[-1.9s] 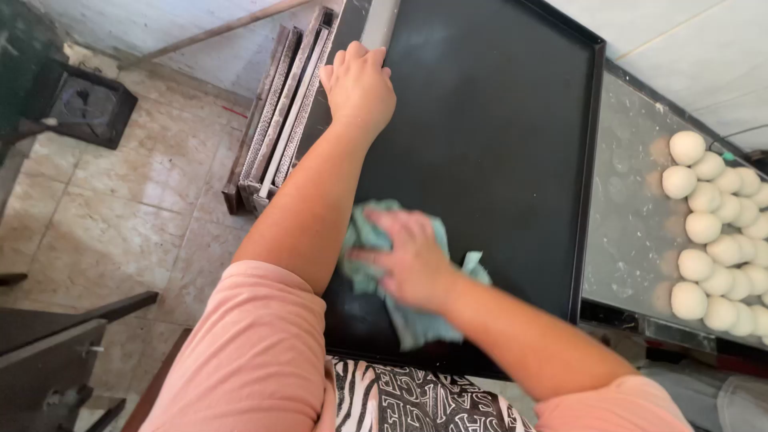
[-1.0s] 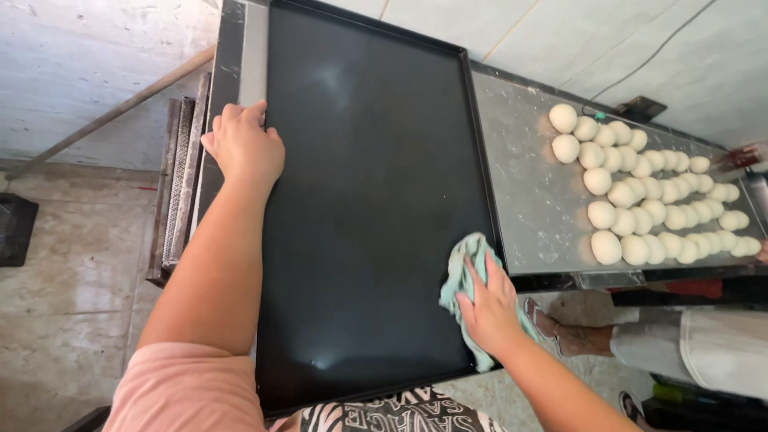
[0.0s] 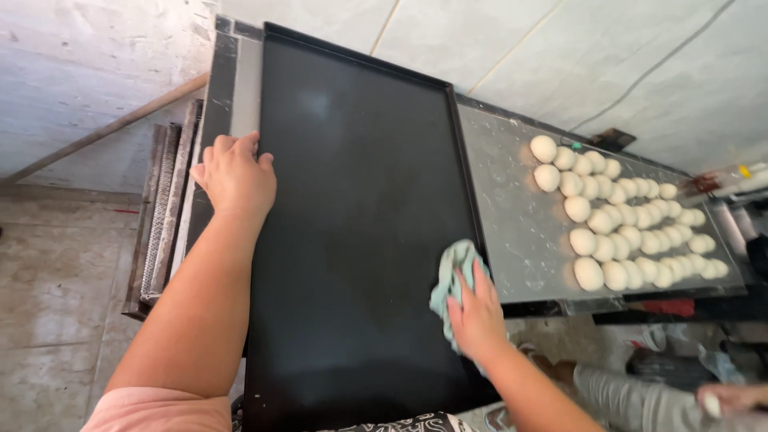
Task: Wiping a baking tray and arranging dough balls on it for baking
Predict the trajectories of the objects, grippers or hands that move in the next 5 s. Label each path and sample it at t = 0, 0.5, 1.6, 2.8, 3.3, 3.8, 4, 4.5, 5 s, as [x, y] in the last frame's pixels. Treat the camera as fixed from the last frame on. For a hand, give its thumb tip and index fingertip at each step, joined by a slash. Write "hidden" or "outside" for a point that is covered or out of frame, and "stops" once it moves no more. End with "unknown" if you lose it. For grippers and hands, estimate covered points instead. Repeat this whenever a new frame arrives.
light teal cloth: [458, 292] [431, 104] [326, 357] outside hidden hidden hidden hidden hidden
black baking tray: [360, 228] [349, 210] [366, 223] [399, 258] [399, 258] [399, 258] [405, 262] [409, 272] [337, 293]
left hand: [264, 157]/[255, 138] [258, 163]/[249, 141] [275, 157]/[262, 141] outside unknown
right hand: [450, 300]/[457, 271] [425, 106]/[434, 101] [309, 395]/[282, 391] outside [509, 430]/[510, 425] [557, 381]/[559, 376] [567, 356]/[565, 349] [588, 333]/[588, 329] [500, 311]/[504, 275]

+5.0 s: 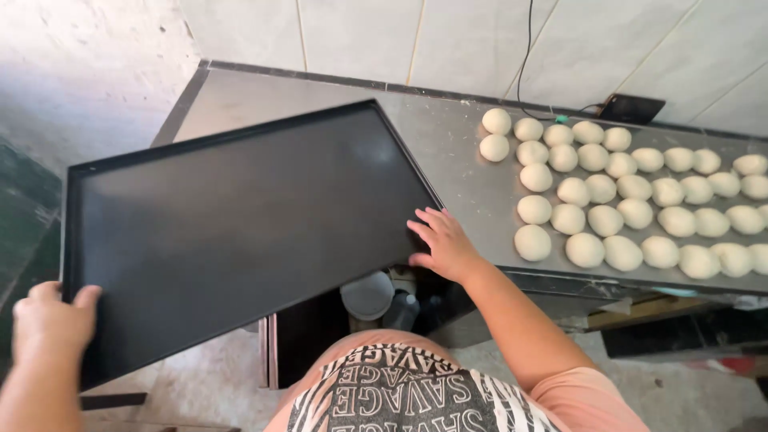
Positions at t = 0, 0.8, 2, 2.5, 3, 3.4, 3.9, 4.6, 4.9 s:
black baking tray: [246, 228] [281, 159] [295, 164] stops
white dough ball: [494, 148] [494, 148] [510, 141] [493, 165] [446, 228] [439, 225] stops
left hand: [94, 289]/[54, 291] [316, 245]/[305, 208] [518, 136]/[498, 136] [499, 171]/[489, 155] [457, 228]/[445, 217] [445, 229]/[439, 214] [435, 233]/[433, 215] [433, 258]/[428, 224] [439, 250]/[431, 218]
right hand: [410, 261]/[409, 223] [392, 251]/[404, 215] [542, 277]/[545, 277] [540, 276]/[539, 276] [538, 279]/[538, 281] [538, 279]/[538, 280] [486, 260]/[478, 247] [448, 260]/[443, 222] [442, 249]/[441, 216]

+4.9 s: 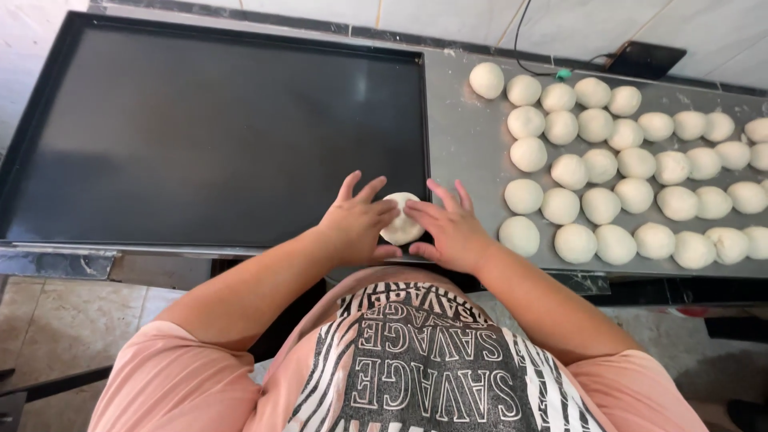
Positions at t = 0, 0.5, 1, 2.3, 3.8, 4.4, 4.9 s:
white dough ball: [486, 80] [486, 80] [486, 80] [486, 80] [486, 80] [478, 87] [390, 166]
left hand: [402, 255]/[395, 213] [400, 262]/[395, 216] [385, 266]/[383, 224] [403, 246]/[398, 203] [387, 270]/[377, 222] [319, 256]/[301, 233] [301, 246]/[293, 225]
right hand: [406, 254]/[406, 209] [411, 258]/[413, 213] [409, 274]/[411, 226] [398, 232]/[412, 203] [474, 121]/[472, 106] [465, 107]/[477, 84] [391, 180]/[381, 150]

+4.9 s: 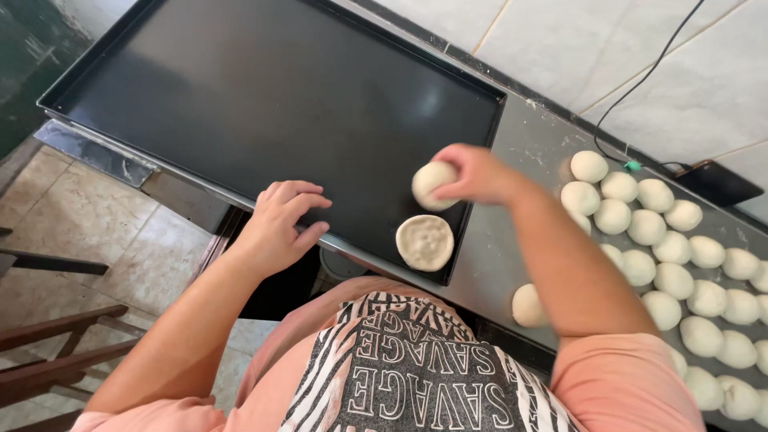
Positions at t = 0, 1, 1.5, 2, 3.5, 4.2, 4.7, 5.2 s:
white dough ball: [436, 186] [365, 214] [366, 214] [369, 217] [370, 211] [375, 214] [371, 209] [370, 206]
left hand: [325, 227]/[326, 204] [345, 259]/[353, 221] [349, 262]/[362, 219] [365, 256]/[374, 205] [349, 251]/[349, 213] [371, 245]/[378, 200] [350, 269]/[370, 216] [336, 267]/[355, 218]
right hand: [433, 199]/[433, 167] [378, 248]/[378, 218] [364, 263]/[371, 217] [363, 238]/[380, 206] [375, 248]/[389, 218] [370, 228]/[389, 200] [358, 251]/[376, 221] [359, 267]/[370, 233]

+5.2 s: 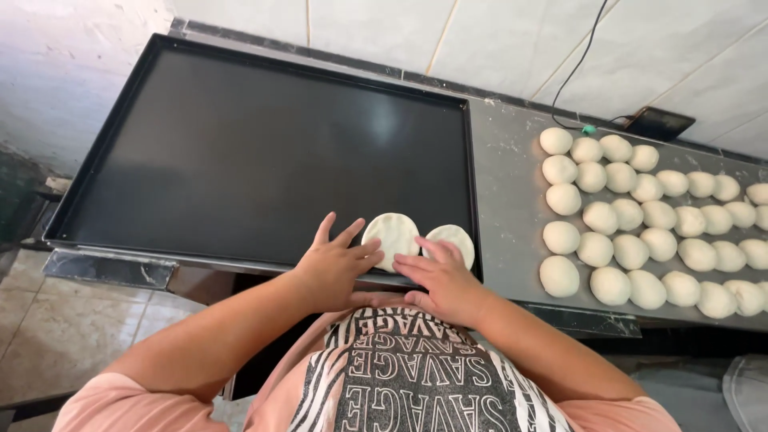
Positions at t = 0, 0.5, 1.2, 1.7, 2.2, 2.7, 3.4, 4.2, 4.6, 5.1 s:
white dough ball: [559, 276] [559, 276] [559, 276] [561, 278] [543, 274] [353, 242] [327, 238] [330, 237] [323, 239] [315, 239]
left hand: [382, 308]/[379, 256] [386, 307]/[378, 265] [412, 268]/[411, 233] [574, 285]/[534, 254] [532, 287]/[514, 241] [354, 241]/[330, 211] [330, 237]/[319, 212] [331, 237]/[324, 207] [308, 253]/[304, 226] [332, 292]/[318, 255]
right hand: [400, 301]/[396, 266] [407, 286]/[404, 250] [489, 298]/[483, 276] [612, 367]/[609, 362] [604, 353]/[599, 351] [536, 305]/[531, 304] [531, 286]/[529, 288] [527, 285]/[524, 286] [456, 273]/[455, 267] [332, 306]/[320, 255]

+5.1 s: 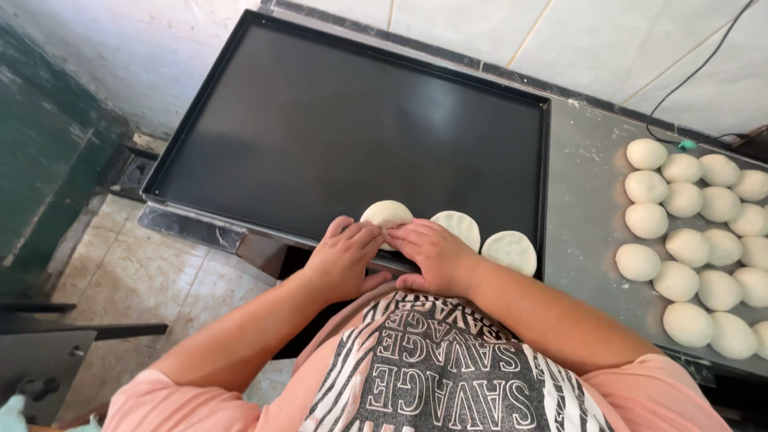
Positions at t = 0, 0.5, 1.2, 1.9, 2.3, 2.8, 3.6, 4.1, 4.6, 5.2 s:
left hand: [393, 277]/[385, 238] [392, 272]/[381, 217] [387, 273]/[373, 223] [394, 293]/[380, 241] [392, 284]/[374, 229] [406, 254]/[394, 202] [400, 255]/[376, 208] [403, 268]/[382, 226] [469, 244]/[447, 204] [640, 276]/[614, 247]
right hand: [394, 291]/[386, 238] [395, 270]/[391, 220] [411, 256]/[409, 220] [403, 281]/[395, 234] [410, 265]/[409, 224] [396, 244]/[396, 206] [405, 272]/[407, 226] [639, 312]/[623, 304] [623, 335]/[631, 351] [636, 342]/[646, 359]

